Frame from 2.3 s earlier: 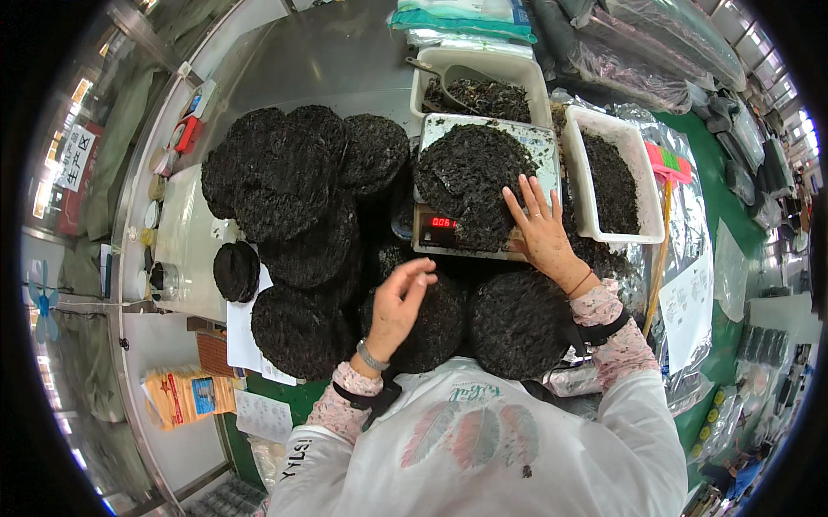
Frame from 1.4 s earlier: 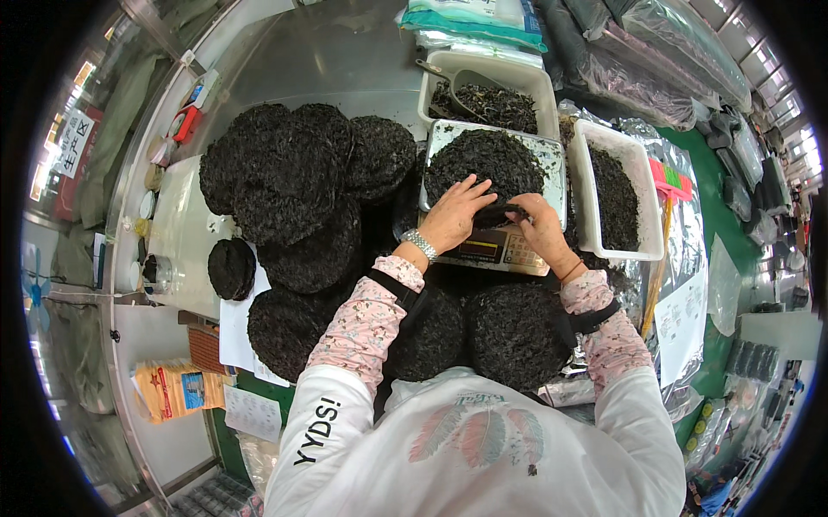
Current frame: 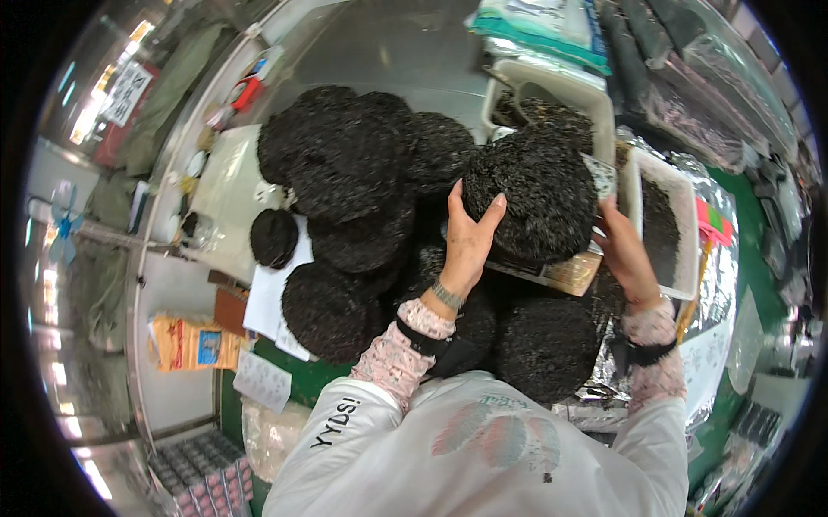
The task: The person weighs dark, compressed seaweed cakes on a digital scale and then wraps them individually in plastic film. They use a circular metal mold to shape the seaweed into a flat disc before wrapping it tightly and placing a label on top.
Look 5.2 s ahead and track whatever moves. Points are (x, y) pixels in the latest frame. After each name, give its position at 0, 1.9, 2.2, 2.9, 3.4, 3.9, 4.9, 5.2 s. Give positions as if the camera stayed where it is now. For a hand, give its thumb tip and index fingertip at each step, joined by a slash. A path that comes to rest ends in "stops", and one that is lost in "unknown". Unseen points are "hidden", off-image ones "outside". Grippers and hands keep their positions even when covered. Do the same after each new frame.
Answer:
stack of dark seaweed cakes: (529, 196) (321, 281) (323, 279) (322, 287) stops
round dark seaweed cake: (455, 331) (455, 331) (455, 331) (455, 331) (447, 320) (494, 213) hidden hidden
round dark seaweed cake: (546, 346) (546, 346) (546, 346) (546, 346) (550, 347) (622, 318) (557, 210) (557, 210)
round dark seaweed cake: hidden hidden hidden hidden hidden (547, 347) (547, 347) (566, 337)
left hand: (499, 198)/(467, 183) (292, 305)/(284, 290) (294, 305)/(285, 290) (440, 382)/(439, 336) (428, 368)/(445, 342) (463, 251)/(463, 228) (438, 365)/(454, 340) (436, 356)/(451, 339)
right hand: (610, 201)/(589, 201) (375, 280)/(377, 287) (382, 281)/(388, 283) (538, 333)/(546, 282) (538, 404)/(548, 355) (663, 348)/(657, 331) (532, 406)/(542, 359) (577, 384)/(583, 350)

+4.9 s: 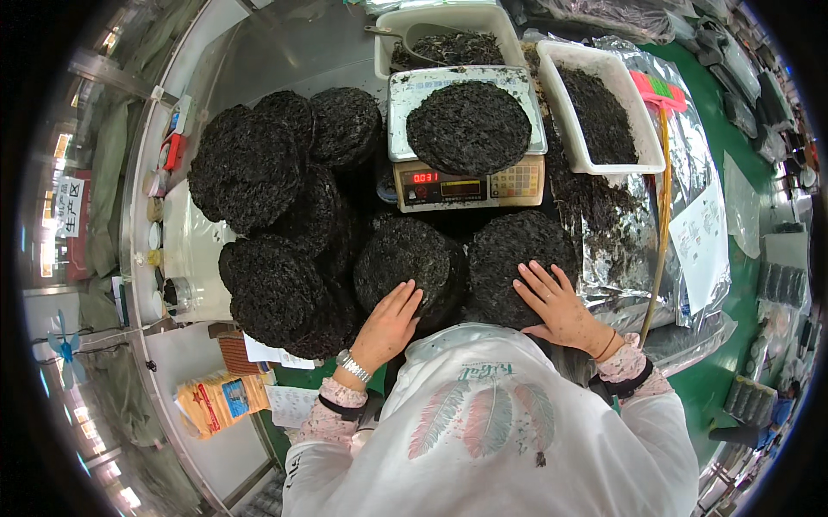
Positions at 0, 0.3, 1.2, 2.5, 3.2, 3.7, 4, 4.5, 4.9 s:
round dark seaweed cake: (520, 265) (530, 251) (470, 122) stops
thin dark seaweed cake: hidden hidden (605, 125) (599, 124) (473, 217) (475, 206) (499, 236) (608, 174) (596, 120)
left hand: (418, 324)/(422, 294) (410, 317)/(416, 294) (411, 212)/(410, 199) (423, 317)/(425, 290) (431, 218)/(424, 206) (448, 209)/(433, 197) (473, 195)/(473, 180) (423, 133)/(392, 131) (459, 194)/(450, 193)
right hand: (528, 334)/(517, 283) (561, 296)/(552, 258) (533, 141)/(545, 107) (601, 146)/(623, 133) (503, 200)/(507, 172) (508, 209)/(509, 186) (522, 210)/(504, 203) (630, 170)/(627, 159) (602, 114)/(617, 101)

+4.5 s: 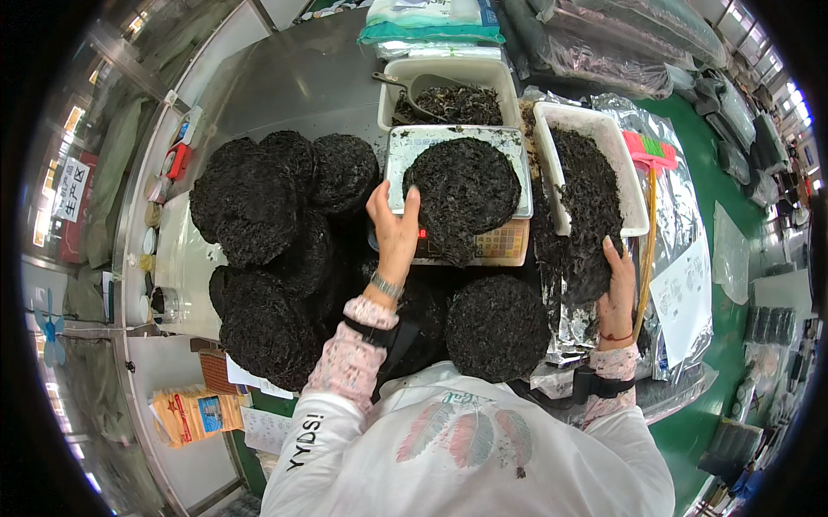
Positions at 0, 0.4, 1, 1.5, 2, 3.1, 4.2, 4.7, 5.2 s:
round dark seaweed cake: (462, 185) (462, 185) (459, 185) (337, 218) (242, 265) stops
thin dark seaweed cake: (589, 239) (583, 183) (593, 186) stops
round dark seaweed cake: (401, 323) (401, 323) (401, 323) (401, 323) (401, 323) (391, 317) (460, 172) hidden hidden
round dark seaweed cake: (497, 327) (497, 327) (497, 327) (497, 327) (497, 327) (497, 327) (550, 234) (461, 166) (461, 168)
round dark seaweed cake: hidden hidden hidden hidden hidden hidden (555, 235) (586, 197) (543, 138)
left hand: (415, 192)/(387, 185) (444, 253)/(436, 250) (438, 188)/(401, 184) (306, 246)/(281, 224) (213, 292)/(202, 293) (384, 345)/(382, 320) (524, 294)/(535, 247) (433, 195)/(420, 180) (431, 209)/(431, 205)
right hand: (610, 236)/(610, 224) (589, 179)/(606, 165) (507, 181)/(512, 180) (513, 187)/(491, 181) (521, 220)/(500, 218) (505, 387)/(497, 332) (565, 277)/(566, 238) (603, 238)/(606, 219) (548, 190)/(558, 166)

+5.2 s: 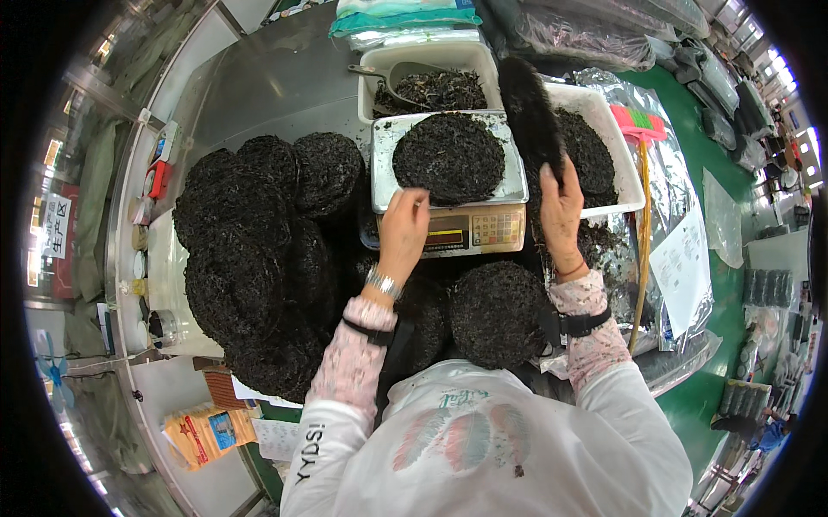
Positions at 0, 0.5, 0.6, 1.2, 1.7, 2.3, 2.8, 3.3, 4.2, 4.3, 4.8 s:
thin dark seaweed cake: (589, 162) (589, 162) (589, 162) (589, 162) (589, 162) (589, 162) (589, 162) (589, 162) (589, 162) (589, 162) (562, 152)
round dark seaweed cake: (532, 119) (596, 187) (594, 188) (457, 172) (457, 172) (457, 172) hidden hidden hidden hidden hidden
round dark seaweed cake: (414, 317) (414, 317) (414, 317) (414, 317) (414, 317) (396, 234) (451, 170) stops
round dark seaweed cake: (499, 313) (499, 313) (499, 313) (499, 313) (499, 313) (564, 253) (539, 270) (445, 155) (457, 164) (480, 190) (504, 305)
left hand: (423, 203)/(422, 199) (428, 161)/(427, 159) (429, 164)/(426, 164) (412, 176)/(397, 154) (412, 373)/(410, 330) (338, 254)/(338, 241) (515, 309)/(527, 287) (403, 166)/(395, 163) (424, 201)/(400, 185) (436, 229)/(415, 208) (459, 314)/(451, 290)
right hand: (543, 173)/(551, 147) (606, 235)/(608, 220) (604, 232)/(606, 217) (486, 276)/(494, 219) (514, 368)/(496, 322) (609, 284)/(602, 273) (606, 275)/(578, 263) (590, 256)/(561, 252) (529, 175)/(528, 165) (564, 163)/(567, 156) (592, 168)/(595, 170)

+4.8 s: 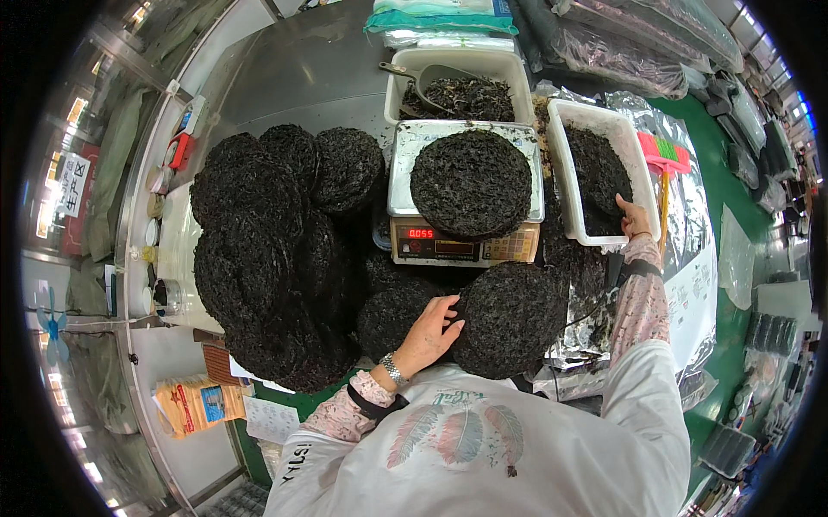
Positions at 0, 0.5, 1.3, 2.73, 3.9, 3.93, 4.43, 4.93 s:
thin dark seaweed cake: (603, 181) (587, 186) (529, 267) (610, 193) (614, 194) (614, 194) (614, 194) hidden
round dark seaweed cake: (471, 182) (471, 182) (471, 182) (487, 183) (459, 241) (454, 255) (296, 404) (250, 397)
left hand: (467, 324)/(464, 298) (475, 284)/(473, 256) (499, 279)/(484, 227) (430, 183)/(406, 178) (429, 260)/(388, 235) (420, 274)/(380, 247) (275, 417)/(259, 393) (229, 408)/(228, 395)
right hand: (629, 203)/(632, 205) (609, 197)/(614, 181) (566, 256)/(563, 231) (623, 185)/(631, 176) (558, 224)/(541, 213) (555, 236)/(539, 222) (358, 411)/(357, 377) (255, 385)/(267, 371)

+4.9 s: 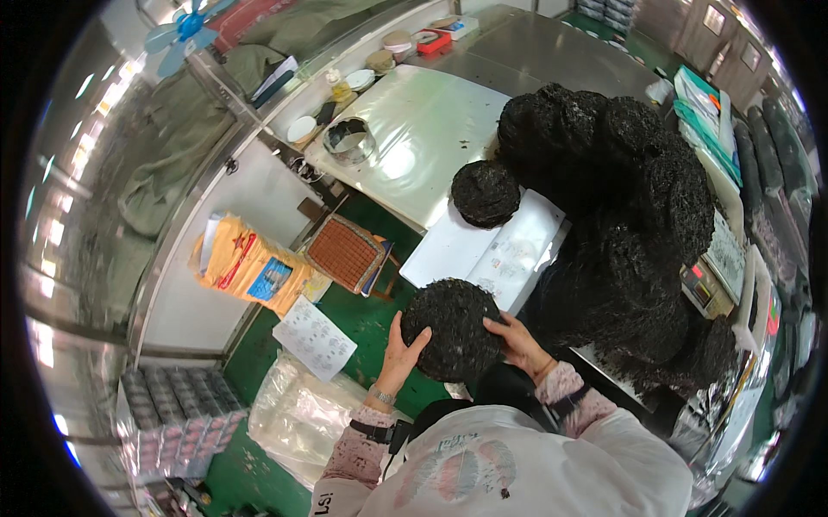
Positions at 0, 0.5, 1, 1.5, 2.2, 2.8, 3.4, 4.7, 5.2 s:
round dark seaweed cake: (453, 330) (458, 251) (459, 244) (458, 230) (458, 230) (458, 230) (458, 230) (458, 228) (447, 208)
circular metal mold: (349, 140) (349, 140) (349, 140) (349, 140) (412, 158) (411, 161) (353, 163) (397, 127) (397, 127)
left hand: (429, 330)/(399, 311) (381, 249)/(368, 242) (300, 219)/(296, 229) (348, 203)/(354, 204) (359, 182)/(361, 176) (356, 179)/(356, 173) (362, 136)/(364, 135) (300, 138)/(299, 134) (298, 135)/(292, 137)
right hand: (488, 319)/(486, 310) (480, 248)/(490, 242) (484, 232)/(500, 227) (350, 165)/(348, 151) (405, 187)/(406, 186) (401, 188)/(406, 189) (355, 194)/(359, 186) (437, 244)/(464, 225) (442, 230)/(450, 204)

